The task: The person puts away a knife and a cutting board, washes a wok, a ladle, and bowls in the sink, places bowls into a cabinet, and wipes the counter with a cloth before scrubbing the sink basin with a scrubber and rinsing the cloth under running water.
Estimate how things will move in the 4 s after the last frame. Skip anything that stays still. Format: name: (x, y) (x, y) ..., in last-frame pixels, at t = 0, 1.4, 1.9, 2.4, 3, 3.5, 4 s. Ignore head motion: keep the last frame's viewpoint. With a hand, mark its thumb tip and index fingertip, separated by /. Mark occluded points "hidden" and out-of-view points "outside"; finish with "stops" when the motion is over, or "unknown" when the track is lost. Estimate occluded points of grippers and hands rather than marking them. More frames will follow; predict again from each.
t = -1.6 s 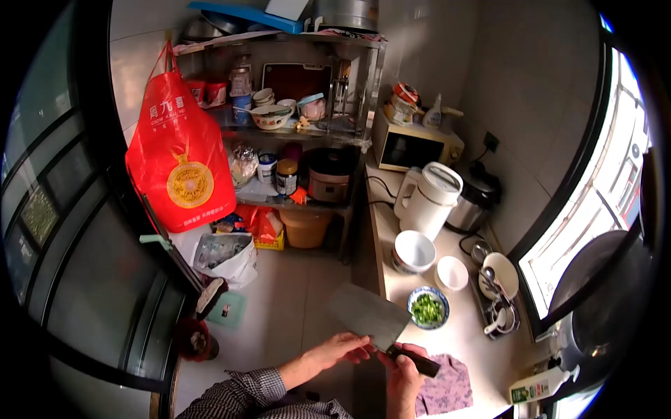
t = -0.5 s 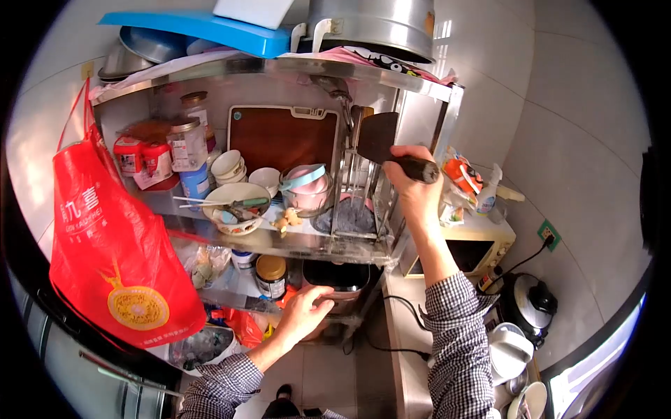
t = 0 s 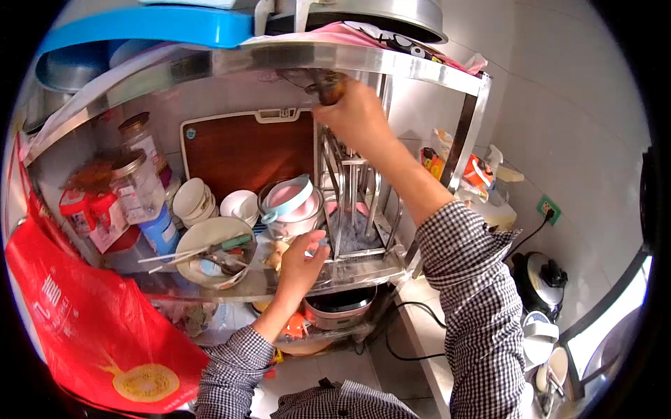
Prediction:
left hand: (328, 250)/(322, 235) (396, 306)/(388, 290) outside unknown
right hand: (321, 109)/(335, 98) (395, 334)/(405, 321) outside unknown

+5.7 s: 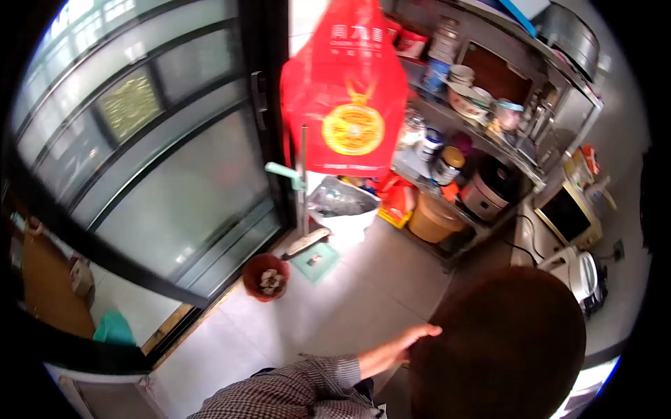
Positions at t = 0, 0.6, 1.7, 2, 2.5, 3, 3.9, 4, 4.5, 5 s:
round wooden cutting board: (498, 348) (539, 240) (543, 147) hidden hidden hidden hidden hidden hidden hidden
left hand: (440, 329)/(439, 332) (488, 231)/(495, 239) (538, 157)/(550, 169) (537, 152)/(544, 159) (551, 142)/(557, 148) (568, 319)/(565, 327) outside outside outside unknown
right hand: outside/(532, 418) (591, 226)/(593, 231) (573, 115)/(585, 115) (565, 130)/(581, 130) (551, 237)/(556, 240) (477, 387)/(477, 392) outside outside outside unknown

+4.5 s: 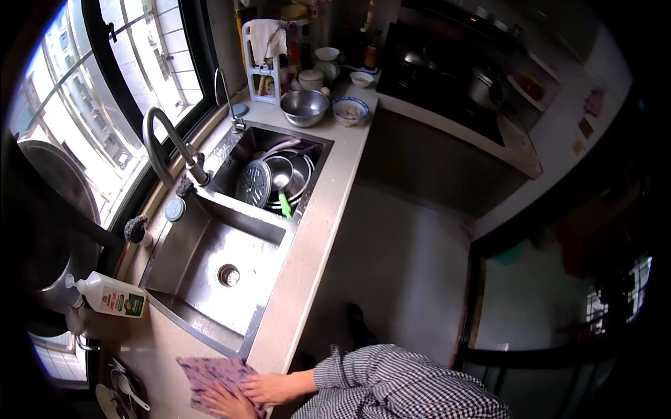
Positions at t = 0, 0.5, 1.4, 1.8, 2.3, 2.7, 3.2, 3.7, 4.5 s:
pink patterned cloth: (218, 381) (315, 213) (178, 372) hidden hidden hidden hidden hidden hidden
steel and glass wok lid: (416, 58) (416, 58) (416, 58) (416, 58) (416, 58) (416, 58) (419, 58) (460, 36) (522, 126)
left hand: (236, 389)/(213, 383) (330, 229)/(322, 213) (176, 366)/(156, 353) (263, 293)/(250, 287) (382, 171)/(379, 171) (402, 112)/(403, 116) (393, 83)/(392, 87) (444, 39)/(435, 40) (531, 141)/(530, 140)
right hand: (267, 408)/(253, 399) (336, 226)/(333, 219) (207, 379)/(202, 378) (365, 245)/(362, 240) (463, 134)/(460, 133) (445, 56)/(445, 52) (422, 40)/(423, 43) (484, 26)/(482, 25) (535, 137)/(537, 139)

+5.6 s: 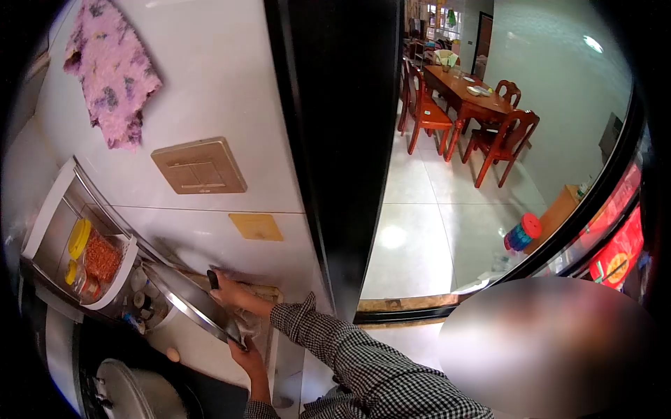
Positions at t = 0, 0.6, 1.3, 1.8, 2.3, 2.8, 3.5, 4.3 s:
steel and glass wok lid: (192, 302) (175, 305) (179, 307) (179, 307) (179, 307) (179, 307) hidden hidden
left hand: (246, 338)/(233, 330) (230, 326)/(216, 321) outside unknown
right hand: (210, 291)/(213, 270) (196, 292)/(195, 295) (213, 362)/(203, 356) outside unknown

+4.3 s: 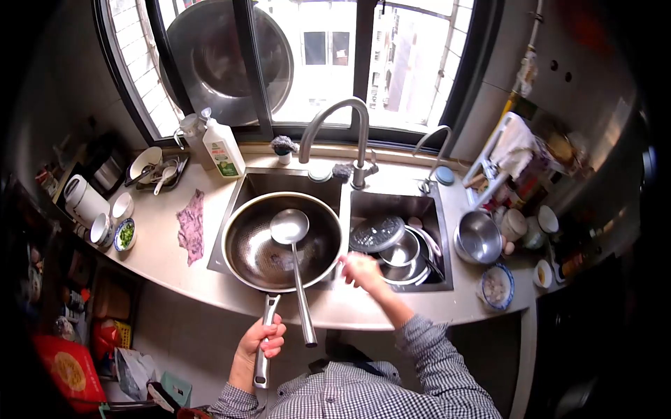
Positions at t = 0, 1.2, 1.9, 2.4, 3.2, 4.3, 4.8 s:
dark wok with steel handle: (282, 242) (286, 232) (286, 232) (286, 232) (281, 228) stops
steel ladle: (294, 249) (294, 249) (292, 260) (302, 261) (270, 223) (272, 216) (275, 216)
pink dish brush: (424, 231) (424, 231) (418, 216) (295, 228) (292, 220) (253, 236) (276, 211)
left hand: (274, 327)/(277, 322) (299, 251)/(297, 243) (264, 271)/(265, 264) (262, 270)/(267, 267) (230, 271)/(231, 250) (217, 265)/(219, 245) (215, 264)/(217, 243)
right hand: (343, 256)/(339, 268) (411, 252)/(413, 250) (427, 236)/(432, 236) (314, 242)/(309, 229) (292, 231)/(296, 222) (269, 251)/(264, 240) (272, 226)/(281, 218)

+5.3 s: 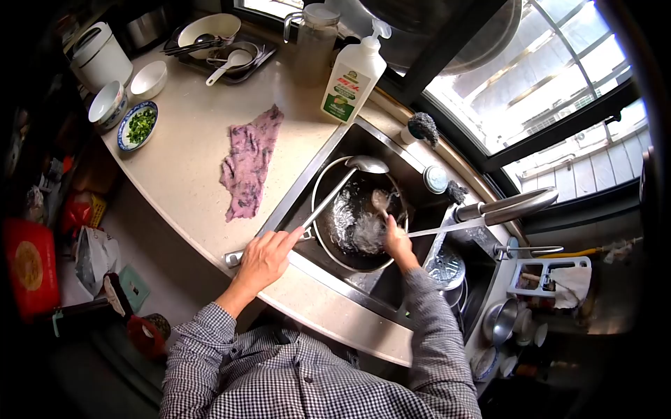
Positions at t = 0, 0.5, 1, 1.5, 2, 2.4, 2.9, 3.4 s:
steel ladle: (346, 180) (343, 181) (342, 181) (339, 183) (346, 182) (349, 210) (372, 252) (376, 258)
pink dish brush: (382, 205) (384, 247) (340, 248) (382, 253) (342, 193) (393, 249) (375, 226) (370, 231)
left hand: (284, 252)/(299, 228) (284, 251)/(298, 227) (285, 253)/(299, 229) (285, 253)/(299, 228) (287, 253)/(299, 226) (298, 257)/(302, 231) (336, 300)/(332, 271) (337, 301)/(337, 277)
right hand: (388, 233)/(391, 217) (404, 270)/(398, 252) (365, 283)/(357, 258) (396, 281)/(392, 258) (335, 227)/(345, 204) (398, 279)/(397, 263) (373, 247)/(372, 243) (371, 255)/(369, 247)

